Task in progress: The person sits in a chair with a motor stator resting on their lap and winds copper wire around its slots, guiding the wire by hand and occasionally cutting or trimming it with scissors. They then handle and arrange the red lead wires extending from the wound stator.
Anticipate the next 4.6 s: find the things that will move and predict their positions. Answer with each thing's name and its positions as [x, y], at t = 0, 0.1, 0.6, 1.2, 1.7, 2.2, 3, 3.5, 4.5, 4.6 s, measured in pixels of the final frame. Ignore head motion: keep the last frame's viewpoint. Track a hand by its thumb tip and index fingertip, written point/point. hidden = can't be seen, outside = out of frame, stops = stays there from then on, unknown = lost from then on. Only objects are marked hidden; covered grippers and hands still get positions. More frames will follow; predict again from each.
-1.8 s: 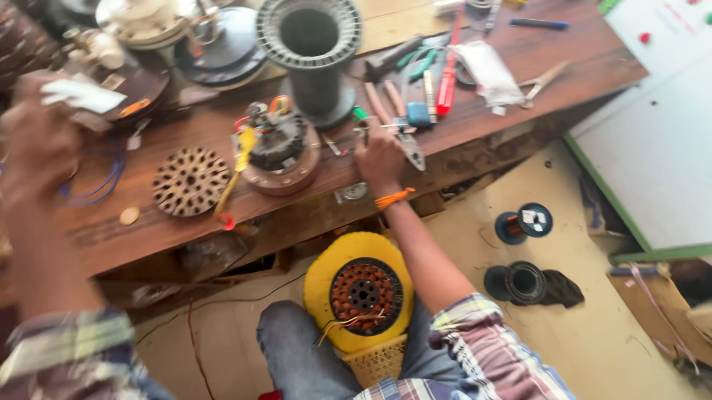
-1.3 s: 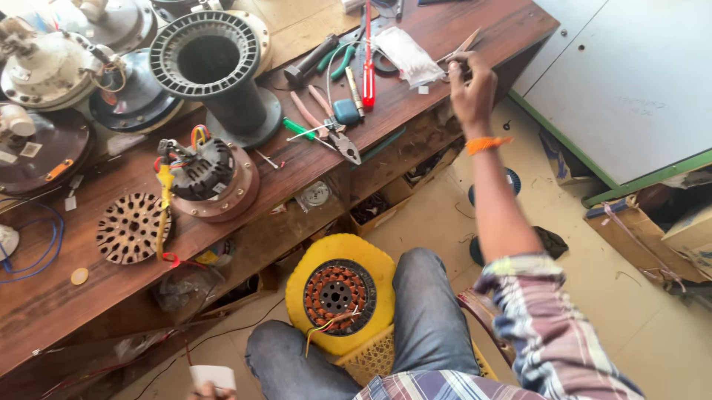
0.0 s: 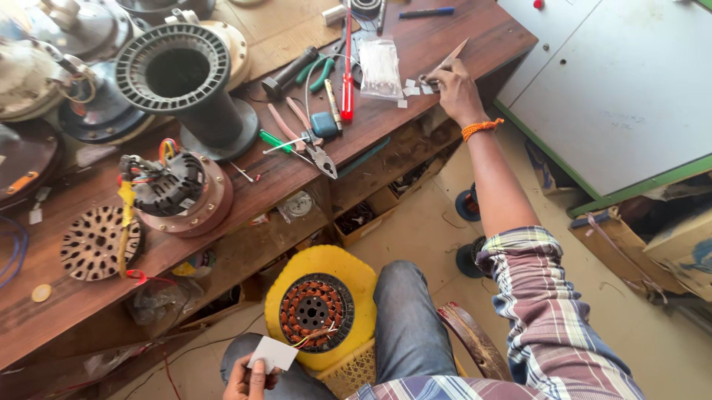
white insulation paper sheet: [273, 356] [272, 356] [272, 361] [265, 352] [320, 271] [325, 311] [345, 324] [336, 312] [256, 305] [195, 312]
metal scissors: [447, 62] [450, 58] [456, 59] [486, 84] [430, 323] [351, 356] [356, 355] [345, 340] [360, 355] [416, 343]
left hand: [258, 355]/[261, 350] [259, 355]/[261, 350] [259, 363]/[260, 358] [247, 365]/[256, 353] [302, 281]/[305, 282] [309, 322]/[306, 321] [327, 333]/[325, 332] [317, 321]/[313, 321] [246, 313]/[238, 309] [185, 322]/[168, 327]
right hand: [438, 81]/[429, 75] [441, 78]/[436, 76] [461, 83]/[461, 80] [476, 88]/[498, 61] [449, 349]/[413, 330] outside/[353, 380] outside/[348, 373] [378, 389]/[345, 366] [390, 397]/[370, 385] [418, 353]/[395, 336]

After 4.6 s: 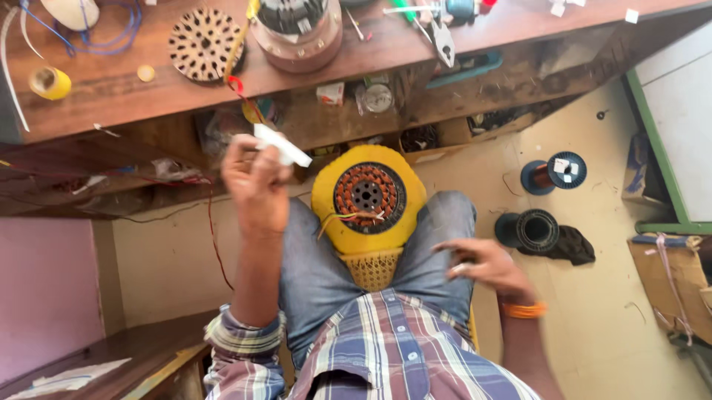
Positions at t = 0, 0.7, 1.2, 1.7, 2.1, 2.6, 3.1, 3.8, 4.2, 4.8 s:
white insulation paper sheet: [283, 146] [159, 42] [157, 57] stops
small white paper strip: hidden [138, 46] [338, 186] [419, 204] [400, 220] [398, 205] [370, 208] [362, 212] [359, 215] hidden
left hand: [273, 150]/[259, 148] [136, 43]/[133, 51] [329, 185]/[334, 184] [413, 225]/[413, 223] [390, 228]/[388, 228] [359, 236]/[356, 213] [350, 233]/[339, 199] [361, 221]/[360, 204] [357, 222]/[353, 210] [354, 222]/[368, 205]
right hand: [454, 272]/[437, 251] [517, 84]/[517, 74] [403, 211]/[387, 200] [428, 200]/[426, 198] [405, 226]/[403, 218] [402, 205]/[404, 197] [378, 205]/[377, 178] [373, 205]/[364, 189] [368, 212]/[364, 192] [401, 217]/[399, 214]

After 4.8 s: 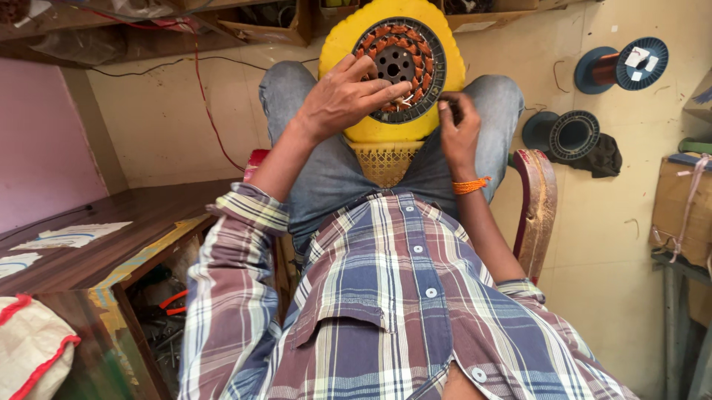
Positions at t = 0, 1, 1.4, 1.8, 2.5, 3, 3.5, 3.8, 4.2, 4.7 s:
white cable tie: outside outside outside outside outside outside outside [510, 86] [443, 117] [405, 116]
copper-wound stator with lead wires: [397, 69] [399, 68] [398, 65] [403, 57] [408, 60] [414, 58] [409, 55] [406, 57] stops
left hand: [389, 104]/[414, 82] [384, 96]/[426, 92] [397, 102]/[399, 87] [398, 86]/[401, 79] [403, 92]/[399, 83] [413, 88]/[410, 78] [409, 83]/[406, 74] [408, 83]/[403, 75] [400, 81]/[398, 75] [397, 80]/[396, 74]
right hand: [443, 101]/[441, 97] [436, 87]/[430, 91] [441, 78]/[438, 81] [471, 70]/[459, 73] outside outside outside [552, 66]/[558, 58] [481, 123]/[489, 117] [415, 135]/[416, 131]

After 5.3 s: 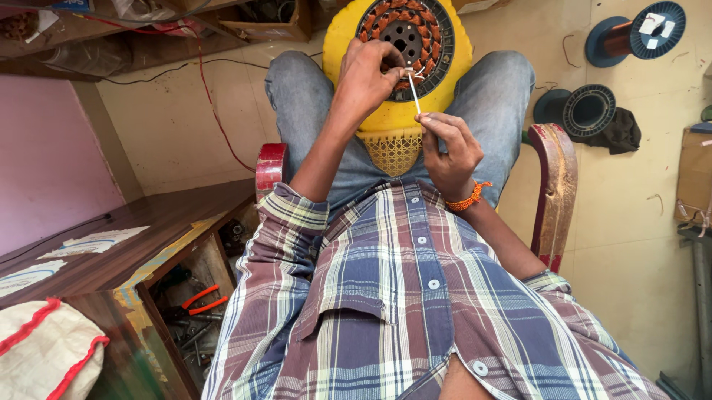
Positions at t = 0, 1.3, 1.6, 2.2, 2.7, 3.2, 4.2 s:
white cable tie: [415, 94] [413, 97] [410, 100] [410, 103] [418, 103] [433, 112] [413, 115]
left hand: [401, 72]/[398, 65] [405, 74]/[402, 67] [407, 75]/[405, 64] [406, 77]/[409, 68] [408, 79]/[407, 70] [422, 119]/[429, 101] [406, 93]/[397, 72]
right hand: [425, 122]/[426, 119] [422, 121]/[421, 114] [411, 123]/[413, 119] [424, 122]/[425, 114] [437, 116]/[435, 111] [440, 113]/[444, 106] [408, 129]/[415, 112]

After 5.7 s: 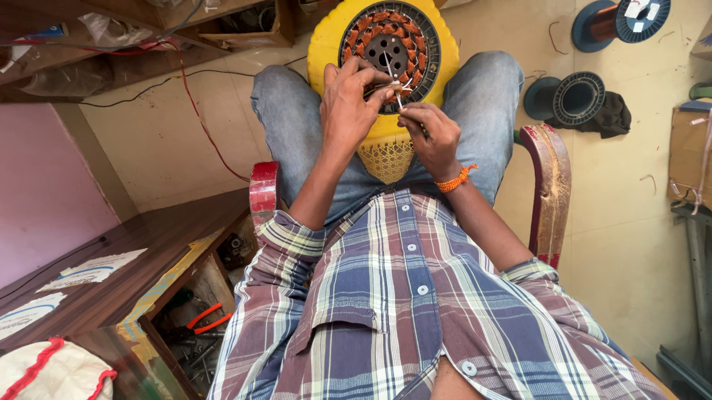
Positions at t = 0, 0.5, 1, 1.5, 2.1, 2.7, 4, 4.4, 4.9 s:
white cable tie: [394, 82] [384, 59] [384, 57] [386, 56] [388, 55] [384, 66] [398, 78] stops
left hand: [391, 92]/[387, 79] [389, 91]/[385, 79] [392, 89]/[389, 79] [395, 89]/[389, 75] [386, 78]/[384, 66] [385, 94]/[377, 74] [398, 92]/[384, 78] stops
right hand: [402, 115]/[404, 110] [396, 100]/[402, 89] [402, 95]/[403, 89] [407, 81]/[409, 75] [400, 72]/[404, 64] [393, 79]/[399, 73] [413, 81]/[411, 72] [402, 74]/[398, 65] [404, 69]/[400, 59]

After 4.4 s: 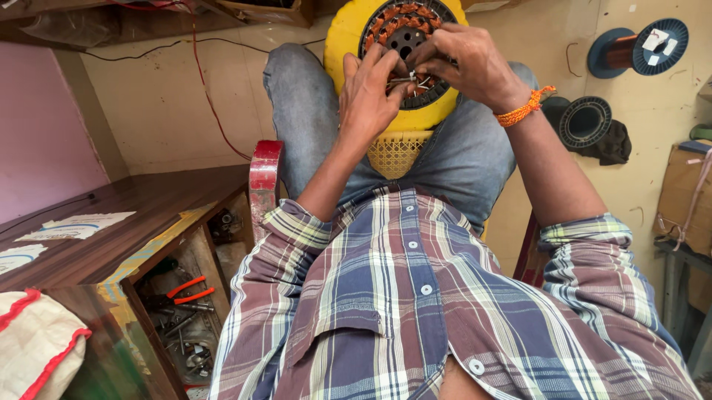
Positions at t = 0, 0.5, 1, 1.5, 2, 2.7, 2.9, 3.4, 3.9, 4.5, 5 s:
white cable tie: [413, 74] [416, 73] [415, 75] [414, 77] [413, 82] [415, 64] [414, 72] [418, 63] [415, 70] [410, 57] [410, 57]
left hand: [410, 87]/[400, 71] [414, 91]/[399, 80] [412, 92]/[399, 78] [413, 93]/[399, 81] [410, 90]/[398, 80] [412, 85]/[397, 74] [413, 87]/[400, 76] [416, 89]/[403, 79] [410, 83]/[405, 75] [393, 75]/[382, 51] [385, 81]/[335, 40]
right hand: [423, 69]/[421, 59] [425, 64]/[423, 53] [427, 61]/[416, 61] [422, 70]/[421, 65] [420, 81]/[413, 76] [421, 48]/[423, 40] [420, 62]/[420, 56] [423, 56]/[419, 34] [413, 60]/[424, 59] [475, 38]/[475, 34] [434, 65]/[463, 35]

